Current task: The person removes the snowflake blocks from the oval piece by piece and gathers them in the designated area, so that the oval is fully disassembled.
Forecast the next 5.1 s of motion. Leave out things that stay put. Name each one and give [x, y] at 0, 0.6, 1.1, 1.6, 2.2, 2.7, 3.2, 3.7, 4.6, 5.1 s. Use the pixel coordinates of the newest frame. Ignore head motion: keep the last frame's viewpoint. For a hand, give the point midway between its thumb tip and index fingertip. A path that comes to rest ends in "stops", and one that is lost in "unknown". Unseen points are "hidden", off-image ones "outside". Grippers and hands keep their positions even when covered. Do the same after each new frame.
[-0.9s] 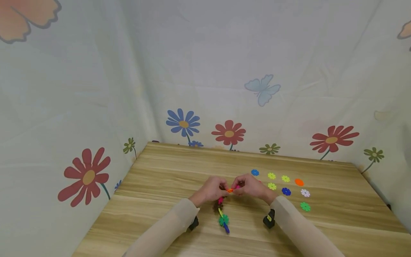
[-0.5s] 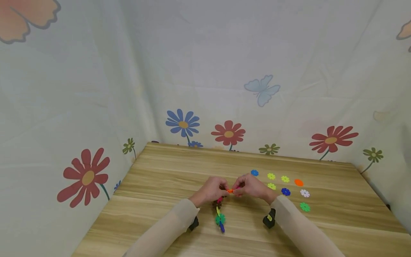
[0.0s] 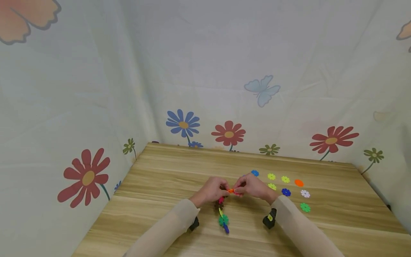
chain of interlocked colorful snowflake blocks: [223, 220] [222, 219] [220, 219] [216, 216] [212, 218] [212, 218] [212, 218] [214, 218] [217, 217] [222, 218]
pink snowflake block: [236, 190] [236, 191] [237, 189] [245, 190] [255, 187] [261, 192] [254, 193] [253, 192] hidden hidden
brown snowflake block: [219, 205] [218, 204] [217, 204] [212, 202] [209, 204] [210, 203] [210, 204] [212, 203] [215, 204] [217, 203]
right hand: [229, 189] [229, 186] [230, 186] [236, 188] [249, 183] [255, 188] [249, 190] [249, 188] [233, 188] [227, 189]

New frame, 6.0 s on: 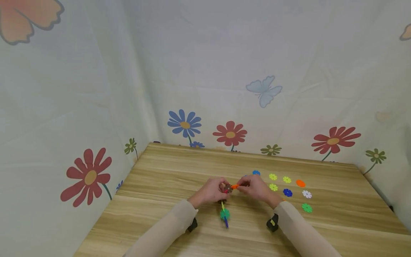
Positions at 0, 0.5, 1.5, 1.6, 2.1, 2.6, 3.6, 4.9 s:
chain of interlocked colorful snowflake blocks: [225, 214] [222, 213] [222, 212] [221, 213] [218, 212] [216, 213] [217, 213] [216, 210]
orange snowflake block: [235, 186] [235, 186] [236, 186] [236, 186] [243, 181] [249, 179] [246, 185] hidden
right hand: [232, 186] [229, 187] [230, 187] [230, 186] [236, 182] [242, 181] [242, 182] [232, 186]

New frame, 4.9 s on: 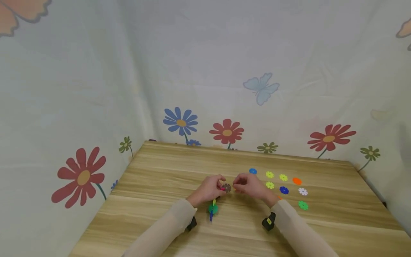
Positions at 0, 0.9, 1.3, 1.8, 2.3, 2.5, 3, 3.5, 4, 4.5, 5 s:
brown snowflake block: [227, 188] [232, 190] [233, 187] [233, 186] [233, 189] [233, 190] [237, 188] [247, 188] [267, 194] [274, 202] [274, 207]
left hand: [222, 186] [223, 187] [223, 188] [224, 188] [223, 189] [223, 190] [221, 189] [217, 190] stops
right hand: [229, 184] [230, 188] [230, 188] [228, 187] [227, 188] [227, 188] [231, 187] [242, 187] [262, 190] [268, 199] [269, 203]

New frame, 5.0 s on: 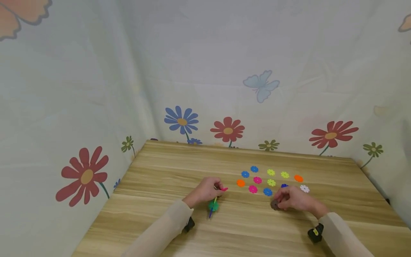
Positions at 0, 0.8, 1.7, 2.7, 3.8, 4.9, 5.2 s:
chain of interlocked colorful snowflake blocks: [213, 206] [215, 205] [218, 205] [220, 201] [219, 198] stops
pink snowflake block: [224, 189] [226, 189] [229, 188] [231, 185] [233, 182] [251, 178] [259, 182]
right hand: [270, 201] [254, 191] [227, 186] [226, 184] [227, 184] [243, 180] [252, 182]

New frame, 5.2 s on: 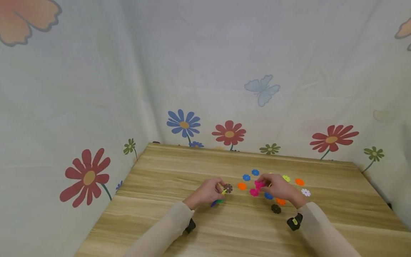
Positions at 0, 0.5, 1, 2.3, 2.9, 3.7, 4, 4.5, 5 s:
chain of interlocked colorful snowflake blocks: [219, 201] [220, 201] [221, 202] [221, 201] [224, 195] [225, 192] stops
pink snowflake block: [260, 184] [263, 196] [262, 204] stops
brown snowflake block: [228, 188] [229, 189] [231, 190] [232, 190] [233, 192] [236, 190] [236, 189] stops
right hand: [253, 185] [256, 194] [256, 201] [239, 190] [230, 188] stops

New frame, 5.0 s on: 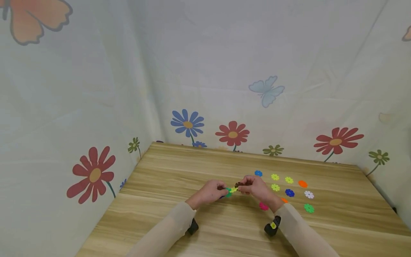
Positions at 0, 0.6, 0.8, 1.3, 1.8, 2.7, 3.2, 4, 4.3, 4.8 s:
brown snowflake block: [239, 186] [243, 186] [247, 185] [253, 186] [249, 195] [246, 198] stops
right hand: [234, 186] [238, 184] [241, 183] [247, 184] [244, 191] [240, 188] [231, 186] stops

